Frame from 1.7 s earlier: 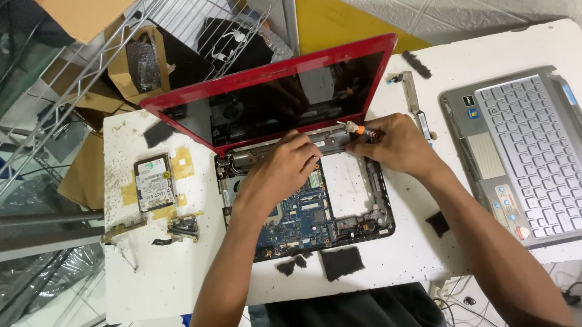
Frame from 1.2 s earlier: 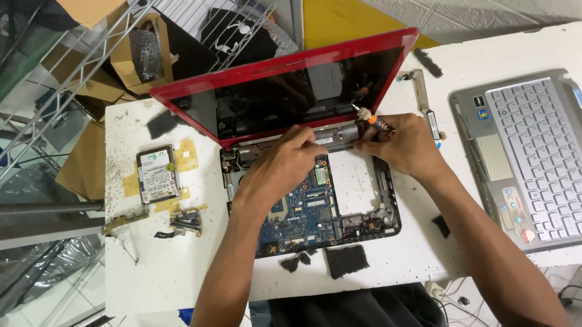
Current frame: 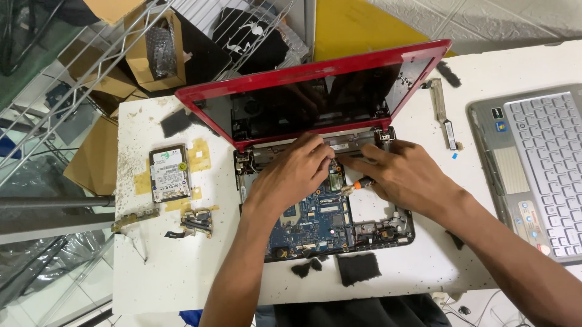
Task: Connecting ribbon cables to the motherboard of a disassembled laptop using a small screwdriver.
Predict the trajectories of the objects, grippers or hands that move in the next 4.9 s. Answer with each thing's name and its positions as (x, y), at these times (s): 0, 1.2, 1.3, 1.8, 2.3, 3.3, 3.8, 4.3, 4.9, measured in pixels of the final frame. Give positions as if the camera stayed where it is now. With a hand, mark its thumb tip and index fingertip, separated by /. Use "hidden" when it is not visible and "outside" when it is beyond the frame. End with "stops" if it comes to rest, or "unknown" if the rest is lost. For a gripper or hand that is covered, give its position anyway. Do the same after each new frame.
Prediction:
left hand: (327, 161)/(324, 160) (335, 169)/(327, 170) (335, 170)/(332, 169) (326, 169)/(333, 168) (320, 167)/(331, 172) (317, 168)/(331, 171) (322, 168)/(333, 169) (325, 169)/(337, 170) (316, 174)/(337, 168)
right hand: (374, 176)/(348, 163) (381, 174)/(357, 166) (380, 175)/(359, 169) (381, 172)/(359, 167) (378, 175)/(362, 167) (375, 177)/(359, 170) (371, 178)/(362, 171) (370, 179)/(365, 173) (369, 178)/(359, 170)

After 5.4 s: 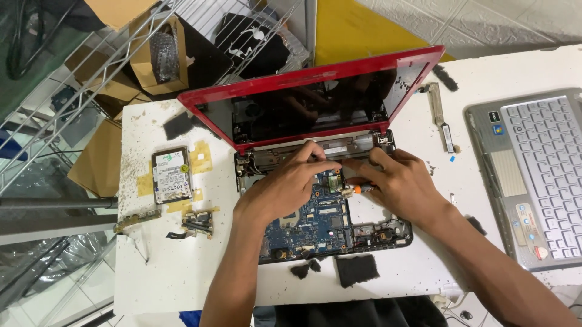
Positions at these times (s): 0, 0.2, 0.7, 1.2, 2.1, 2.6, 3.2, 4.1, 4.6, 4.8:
small orange and black screwdriver: (357, 189) (357, 187) (356, 187) (357, 187) (359, 189) (358, 189) (360, 192) (369, 194) stops
left hand: (308, 178)/(335, 173) (306, 180)/(336, 175) (306, 176)/(334, 173) (308, 176)/(334, 173) (315, 180)/(339, 176) (312, 181)/(336, 173) (345, 206)/(343, 179) (340, 181)/(339, 183) stops
right hand: (357, 181)/(350, 168) (356, 179)/(348, 167) (369, 174)/(353, 171) (378, 173)/(350, 167) (385, 173)/(351, 166) (381, 172)/(350, 169) (371, 174)/(359, 178) (370, 175)/(360, 172) (363, 178)/(363, 177) (363, 181)/(355, 174)

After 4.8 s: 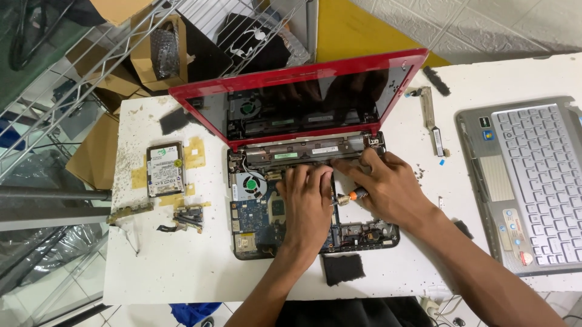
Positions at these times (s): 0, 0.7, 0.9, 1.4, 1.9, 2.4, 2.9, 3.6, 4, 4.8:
left hand: (330, 176)/(330, 175) (334, 182)/(333, 183) (333, 190)/(332, 175) (325, 192)/(331, 187) (328, 196)/(335, 187) (324, 194)/(332, 188) (325, 196)/(333, 190) (323, 191)/(331, 191) (324, 189)/(331, 187) (326, 172)/(322, 162)
right hand: (350, 179)/(343, 172) (354, 179)/(336, 169) (355, 180)/(341, 172) (355, 177)/(339, 168) (355, 181)/(339, 171) (355, 185)/(339, 173) (352, 182)/(337, 170) (362, 183)/(354, 179) (354, 183)/(343, 172) (354, 179)/(335, 169)

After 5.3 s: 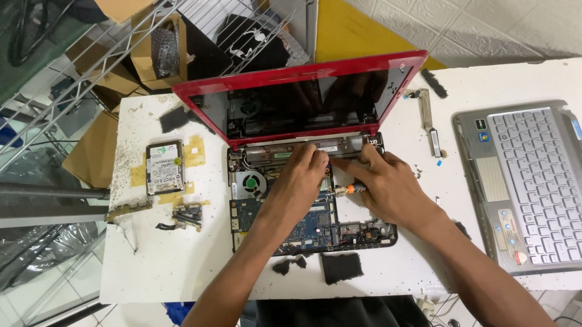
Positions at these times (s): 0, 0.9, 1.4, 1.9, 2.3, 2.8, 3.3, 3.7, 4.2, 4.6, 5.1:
left hand: (321, 171)/(320, 167) (327, 179)/(325, 179) (328, 178)/(327, 178) (328, 183)/(325, 183) (327, 187)/(326, 186) (326, 191)/(322, 190) (325, 191)/(323, 191) (320, 184)/(325, 178) (309, 180)/(326, 170) (304, 181)/(324, 170) (303, 180)/(324, 171)
right hand: (356, 179)/(337, 169) (366, 180)/(345, 179) (356, 175)/(341, 176) (359, 179)/(333, 173) (360, 177)/(335, 170) (360, 181)/(342, 175) (356, 177)/(333, 168) (359, 174)/(329, 167) (359, 175)/(333, 169) (357, 177)/(335, 169) (354, 175)/(330, 166)

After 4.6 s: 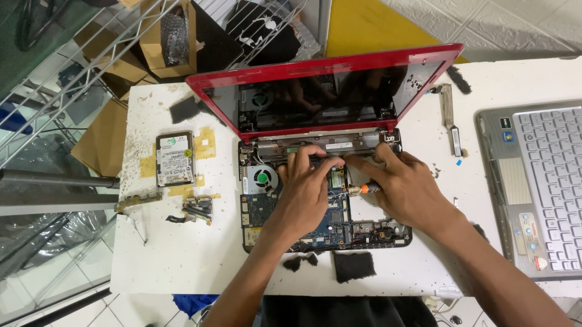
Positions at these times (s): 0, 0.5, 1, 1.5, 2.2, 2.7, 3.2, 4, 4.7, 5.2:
small orange and black screwdriver: (365, 189) (365, 188) (367, 189) (374, 187) (364, 193) (364, 192) (363, 178) (363, 195) (362, 184) (399, 151)
right hand: (376, 176)/(352, 167) (373, 174)/(348, 164) (377, 176)/(349, 163) (378, 179)/(367, 175) (380, 177)/(351, 163) (383, 176)/(351, 168) (362, 177)/(351, 164) (368, 182)/(352, 180) (361, 184)/(348, 173) (399, 155)/(393, 168)

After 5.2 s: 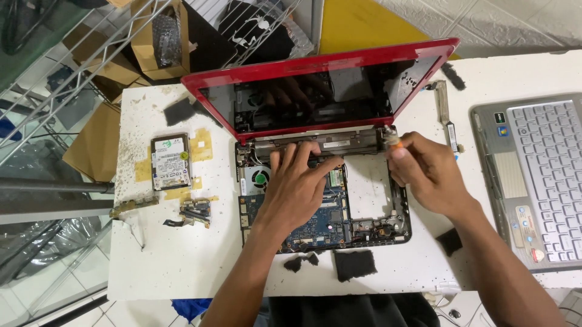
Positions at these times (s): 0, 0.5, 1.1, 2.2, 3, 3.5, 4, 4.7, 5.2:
small orange and black screwdriver: (396, 147) (381, 163) (372, 160) (409, 151) (405, 143) (408, 145) (406, 139) (406, 139) (390, 146)
left hand: (320, 170)/(338, 162) (319, 176)/(340, 162) (329, 174)/(340, 162) (344, 178)/(339, 165) (345, 178)/(339, 165) (342, 176)/(340, 165) (340, 170)/(340, 154) (329, 161)/(339, 157) (329, 161)/(336, 160)
right hand: (397, 151)/(390, 164) (354, 184)/(355, 179) (345, 180)/(348, 177) (378, 156)/(389, 150) (380, 152)/(393, 154) (376, 153)/(401, 170) (378, 151)/(383, 148) (378, 154)/(382, 147) (362, 154)/(383, 146)

